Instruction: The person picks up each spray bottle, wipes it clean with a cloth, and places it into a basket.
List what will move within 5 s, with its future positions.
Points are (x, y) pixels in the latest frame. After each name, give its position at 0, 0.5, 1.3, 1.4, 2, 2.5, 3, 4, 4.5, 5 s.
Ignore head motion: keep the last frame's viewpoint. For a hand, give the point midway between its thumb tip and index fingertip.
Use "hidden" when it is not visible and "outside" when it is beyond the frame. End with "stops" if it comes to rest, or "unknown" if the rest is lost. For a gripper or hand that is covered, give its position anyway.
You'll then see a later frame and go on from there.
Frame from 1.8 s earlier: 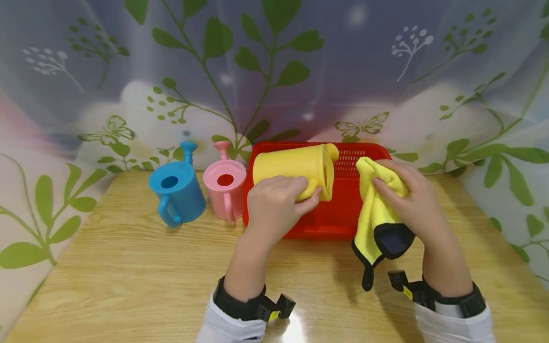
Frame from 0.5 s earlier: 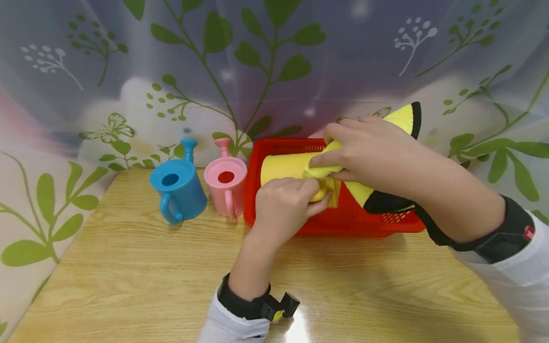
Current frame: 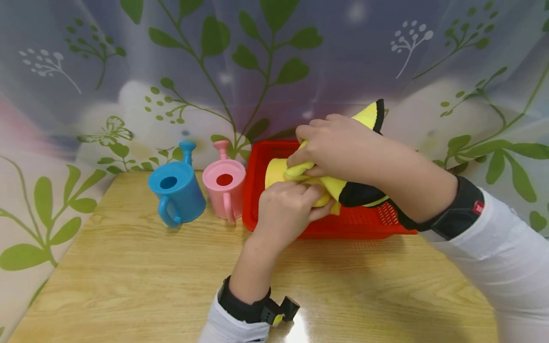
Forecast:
yellow watering can: (285, 177) (315, 193) (295, 176) (296, 176) (295, 175) (286, 176) (314, 192) (317, 193) (305, 181) (306, 181)
yellow cloth with black trim: (343, 181) (327, 180) (369, 177) (377, 179) (368, 180) (342, 181) (325, 180) (329, 181) (360, 185) (383, 189)
right hand: (304, 170) (283, 174) (328, 179) (334, 180) (325, 172) (302, 169) (282, 166) (287, 167) (314, 168) (332, 169)

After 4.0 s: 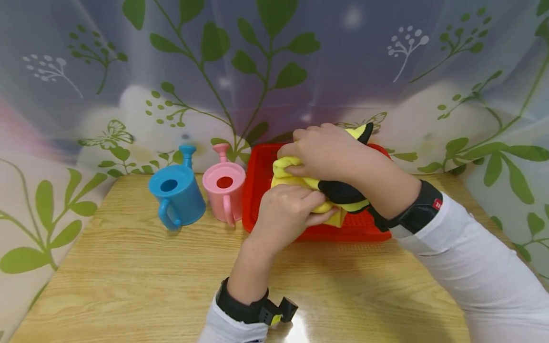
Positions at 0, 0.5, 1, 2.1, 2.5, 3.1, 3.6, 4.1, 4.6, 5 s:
yellow watering can: (316, 195) (304, 183) (304, 183) (308, 187) (304, 188) (313, 192) (315, 189) stops
yellow cloth with black trim: (328, 183) (359, 187) (381, 190) (344, 183) (326, 180) (334, 184) (368, 186) (391, 190) (402, 189) (384, 183)
left hand: (322, 205) (319, 205) (315, 205) (324, 209) (327, 209) (335, 217) (327, 212) (322, 209) (322, 209) (328, 213)
right hand: (286, 169) (313, 170) (331, 171) (299, 168) (280, 167) (289, 170) (313, 169) (338, 168) (347, 165) (330, 164)

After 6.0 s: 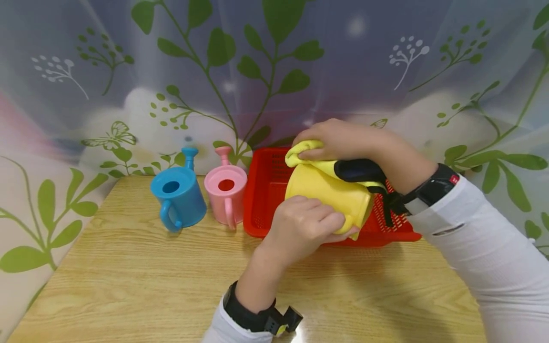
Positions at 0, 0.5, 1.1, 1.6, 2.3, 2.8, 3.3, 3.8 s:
yellow cloth with black trim: (343, 169) (367, 171) (389, 182) (408, 186) (400, 183) (381, 173) (357, 162) (360, 162)
left hand: (338, 223) (335, 221) (330, 217) (329, 216) (332, 217) (337, 223) (341, 227) (333, 221)
right hand: (296, 158) (311, 158) (330, 158) (351, 158) (342, 159) (322, 158) (307, 157) (313, 157)

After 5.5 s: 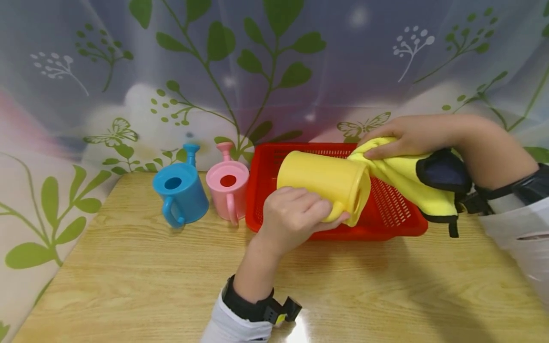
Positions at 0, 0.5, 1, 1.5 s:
yellow watering can: (323, 183) (329, 187) (338, 191) (341, 192)
yellow cloth with black trim: (413, 176) (394, 173) (375, 162) (362, 157)
left hand: (329, 212) (336, 217) (344, 224) (347, 224)
right hand: (357, 155) (335, 158) (322, 157) (315, 154)

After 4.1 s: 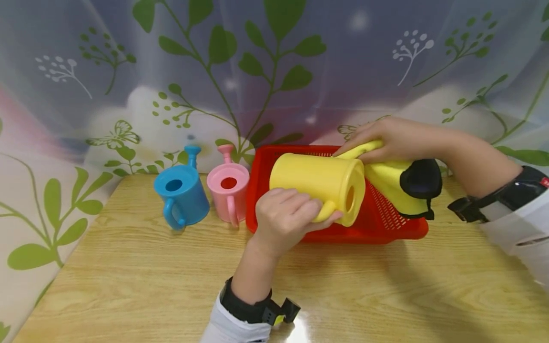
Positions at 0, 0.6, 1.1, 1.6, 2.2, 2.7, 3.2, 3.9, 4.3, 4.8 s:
yellow watering can: (316, 184) (307, 178) (304, 178) (306, 182) (307, 190) (288, 189) (290, 190) (290, 195) stops
yellow cloth with black trim: (399, 179) (407, 190) (410, 213) (414, 229) (421, 229) (418, 229) (416, 231) (417, 233) (417, 233) (421, 231)
left hand: (322, 212) (314, 198) (298, 179) (287, 174) (304, 191) (298, 195) (294, 213) (286, 212) (285, 212) (238, 180)
right hand: (342, 161) (362, 159) (390, 172) (407, 187) (415, 187) (411, 188) (404, 192) (404, 194) (403, 195) (408, 193)

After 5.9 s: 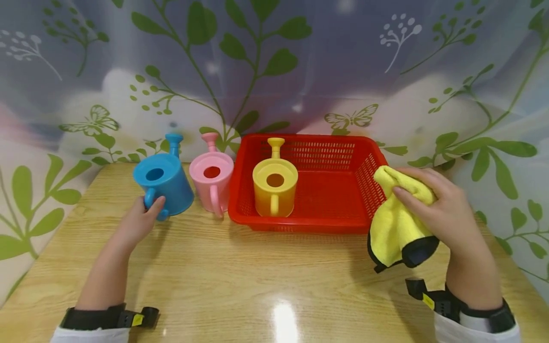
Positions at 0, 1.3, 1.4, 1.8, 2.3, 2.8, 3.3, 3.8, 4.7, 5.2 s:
yellow cloth with black trim: (401, 220) (396, 219) (396, 219) (395, 220) (394, 218) (395, 218) (386, 216) (364, 198) (363, 188) (349, 171)
blue watering can: (164, 184) (156, 164) (155, 163) (147, 155) (217, 151) (280, 156) (293, 156) (301, 162) (298, 156) (297, 159)
left hand: (165, 198) (140, 165) (138, 164) (125, 165) (176, 152) (238, 149) (251, 148) (264, 152) (265, 152) (271, 156)
right hand: (388, 181) (382, 181) (382, 181) (380, 182) (380, 180) (381, 180) (375, 180) (337, 175) (307, 189) (297, 163)

